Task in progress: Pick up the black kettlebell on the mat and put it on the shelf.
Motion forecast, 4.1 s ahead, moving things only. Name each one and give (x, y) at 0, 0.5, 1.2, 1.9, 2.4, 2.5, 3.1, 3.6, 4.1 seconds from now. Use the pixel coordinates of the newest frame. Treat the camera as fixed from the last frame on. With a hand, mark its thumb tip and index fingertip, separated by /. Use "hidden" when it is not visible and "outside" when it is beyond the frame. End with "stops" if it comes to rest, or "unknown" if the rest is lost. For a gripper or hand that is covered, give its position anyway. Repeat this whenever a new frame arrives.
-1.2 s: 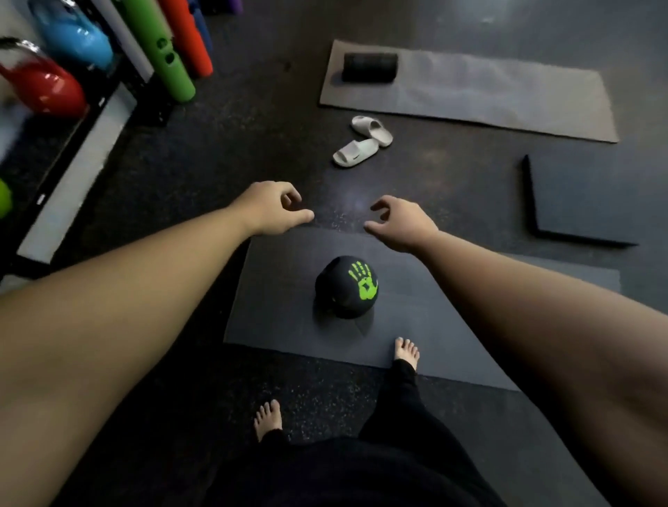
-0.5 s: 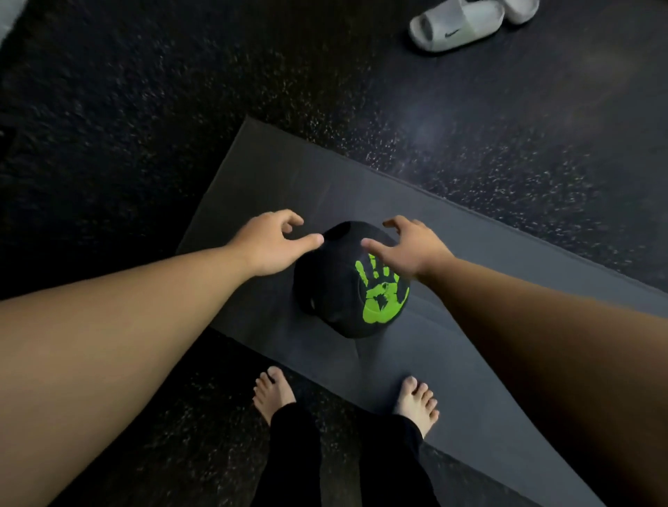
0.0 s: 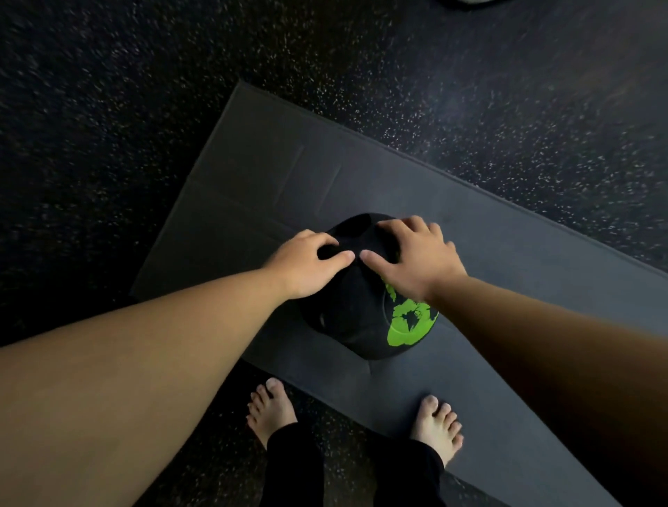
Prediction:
black kettlebell with green handprint: (369, 286) (368, 305) (357, 327) (257, 148) hidden hidden hidden hidden hidden
left hand: (354, 251)/(340, 247) (311, 262)/(319, 261) (317, 286)/(313, 283) (120, 173)/(130, 197) unknown
right hand: (362, 247)/(380, 224) (347, 260)/(344, 243) (340, 274)/(358, 273) (191, 120)/(221, 74) unknown

